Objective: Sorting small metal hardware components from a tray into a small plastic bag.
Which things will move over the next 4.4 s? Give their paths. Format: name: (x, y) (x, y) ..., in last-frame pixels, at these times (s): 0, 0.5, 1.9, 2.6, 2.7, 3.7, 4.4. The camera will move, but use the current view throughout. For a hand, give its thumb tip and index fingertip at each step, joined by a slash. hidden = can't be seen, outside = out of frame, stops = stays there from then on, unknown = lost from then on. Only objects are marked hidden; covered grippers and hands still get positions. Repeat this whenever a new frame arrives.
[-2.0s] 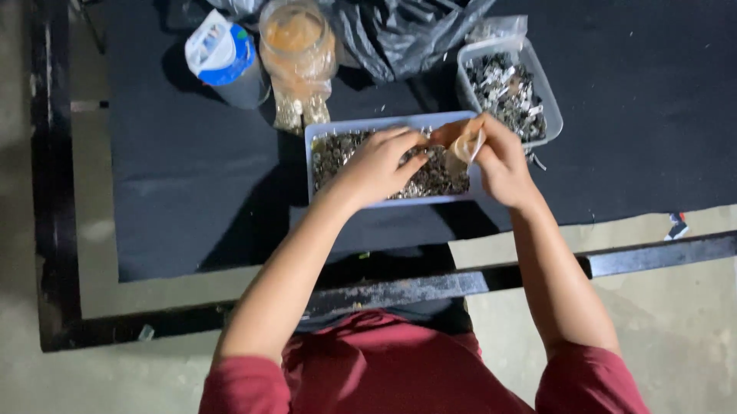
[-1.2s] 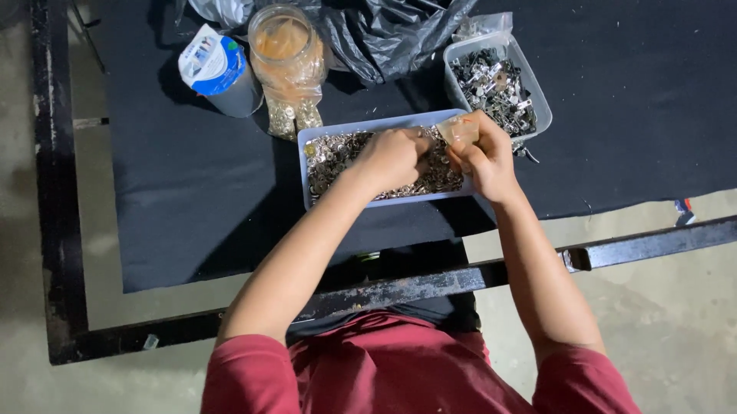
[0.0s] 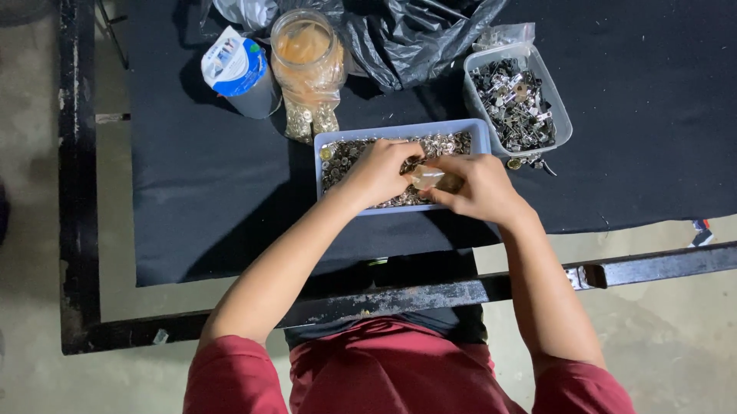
small clear plastic bag: (430, 178) (449, 159) (439, 143) (421, 162) (421, 157) (451, 130) (440, 132)
left hand: (409, 176)/(424, 154) (397, 162)/(411, 158) (393, 166)/(393, 154) (405, 162)/(405, 161) (403, 154)/(407, 153) (402, 164)/(412, 157) (402, 166)/(407, 161)
right hand: (432, 190)/(428, 169) (442, 173)/(444, 156) (435, 153)/(434, 144) (419, 173)/(420, 156) (421, 171)/(423, 154) (432, 140)/(441, 133) (424, 143)/(439, 137)

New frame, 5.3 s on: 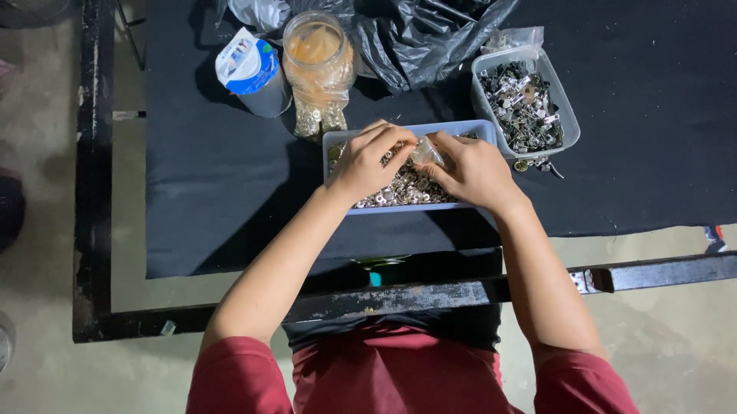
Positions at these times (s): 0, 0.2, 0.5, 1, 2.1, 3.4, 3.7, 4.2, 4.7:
small clear plastic bag: (427, 153) (429, 154) (429, 150) (434, 141) (446, 142) (439, 150) (423, 178) (429, 156) (413, 171)
left hand: (414, 145)/(418, 141) (415, 147)/(422, 143) (416, 149)/(419, 142) (403, 132)/(407, 135) (397, 175)/(404, 172) (407, 174)/(416, 166) (396, 171)/(404, 162) (397, 178)/(408, 170) (395, 164)/(402, 162)
right hand: (423, 168)/(433, 153) (424, 167)/(432, 152) (427, 168)/(436, 153) (427, 157)/(446, 150) (442, 159)/(443, 144) (428, 162)/(433, 149) (420, 186)/(433, 175) (426, 176)/(424, 147) (411, 187)/(425, 176)

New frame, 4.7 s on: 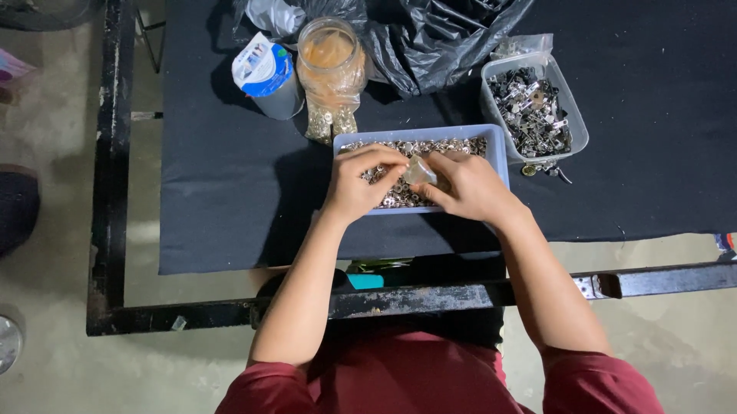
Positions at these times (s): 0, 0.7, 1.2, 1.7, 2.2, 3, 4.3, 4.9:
small clear plastic bag: (420, 173) (468, 134) (454, 145) (431, 179) (446, 157) (437, 164) (439, 152) (404, 163)
left hand: (403, 165)/(410, 163) (398, 170)/(408, 153) (402, 176)/(407, 174) (411, 179)/(419, 169) (396, 170)/(404, 150) (400, 175)/(401, 169) (408, 163)/(403, 149) (417, 171)/(413, 154)
right hand: (418, 188)/(432, 178) (467, 144)/(457, 140) (455, 158)/(450, 156) (423, 188)/(432, 182) (434, 166)/(449, 169) (432, 176)/(444, 171) (433, 175)/(450, 152) (414, 195)/(406, 165)

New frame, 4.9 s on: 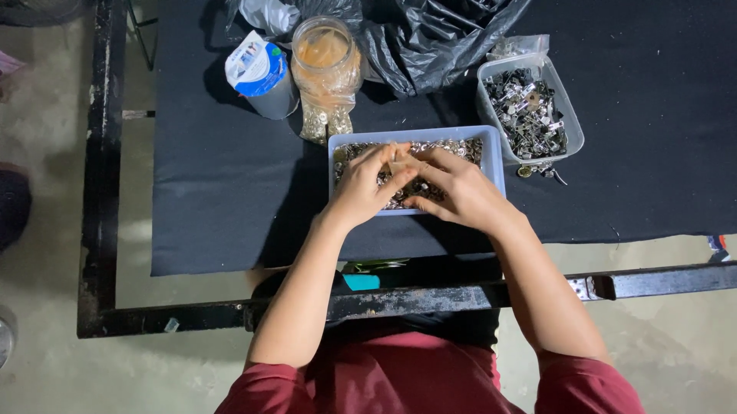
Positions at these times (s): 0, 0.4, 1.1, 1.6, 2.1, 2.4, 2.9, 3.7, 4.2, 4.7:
small clear plastic bag: (400, 164) (359, 138) (343, 153) (342, 153) (365, 144) (390, 165) (398, 175) (395, 167) stops
left hand: (413, 173)/(409, 156) (370, 142)/(374, 138) (339, 144)/(365, 129) (333, 136)/(362, 126) (368, 152)/(376, 143) (403, 176)/(399, 150) (413, 193)/(404, 168) (409, 183)/(397, 160) stops
right hand: (409, 197)/(402, 166) (429, 171)/(431, 149) (370, 169)/(371, 153) (362, 170)/(360, 167) (414, 169)/(412, 163) (429, 160)/(429, 152) (416, 167)/(416, 170) (418, 178)/(420, 159) (418, 167)/(413, 159) (418, 164)/(418, 157)

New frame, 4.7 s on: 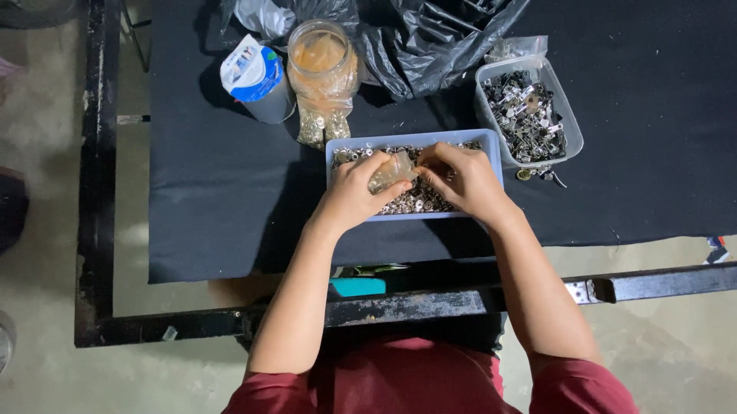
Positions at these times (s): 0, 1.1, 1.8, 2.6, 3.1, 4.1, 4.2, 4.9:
small clear plastic bag: (391, 173) (399, 196) (407, 196) (412, 194) (408, 195) (404, 183) (405, 182) (404, 173)
left hand: (407, 188)/(393, 167) (408, 200)/(419, 177) (414, 200)/(418, 182) (419, 196)/(421, 179) (416, 191)/(421, 175) (415, 199)/(415, 171) (421, 194)/(418, 171) (421, 187)/(414, 165)
right hand: (416, 169)/(416, 162) (413, 186)/(417, 183) (417, 192)/(419, 184) (424, 184)/(425, 182) (425, 181)/(420, 175) (412, 179)/(412, 180) (415, 179)/(413, 179) (423, 170)/(414, 170)

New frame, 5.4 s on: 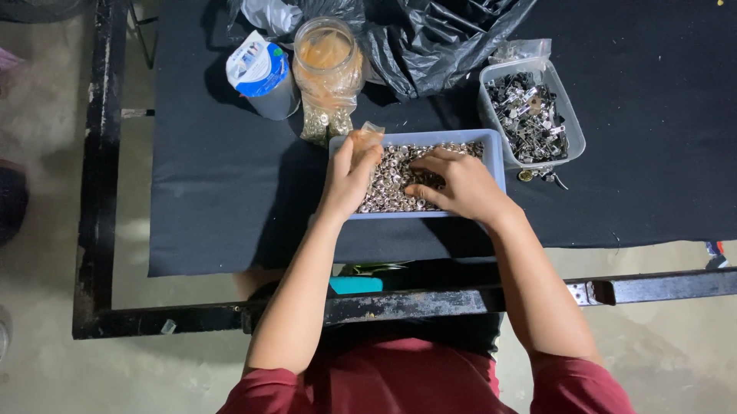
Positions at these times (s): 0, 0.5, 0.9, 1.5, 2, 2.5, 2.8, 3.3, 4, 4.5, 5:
small clear plastic bag: (366, 140) (371, 143) (373, 145) (377, 147) (385, 154) (404, 184) (407, 185) (407, 185) (411, 189) (408, 191) (400, 167)
left hand: (380, 147)/(377, 140) (382, 152)/(379, 151) (385, 153)/(376, 135) (385, 156)/(384, 141) (397, 162)/(394, 150) (412, 187)/(416, 169) (417, 195)/(415, 171) (418, 196)/(415, 172) (419, 191)/(416, 176) (419, 191)/(415, 184) (407, 183)/(407, 154)
right hand: (411, 187)/(411, 168) (417, 173)/(410, 168) (419, 164)/(421, 157) (416, 182)/(413, 168) (428, 171)/(427, 165) (424, 175)/(415, 176) (421, 182)/(412, 182) (424, 186)/(412, 183) (421, 187)/(420, 190) (421, 186)/(424, 192) (434, 170)/(421, 150)

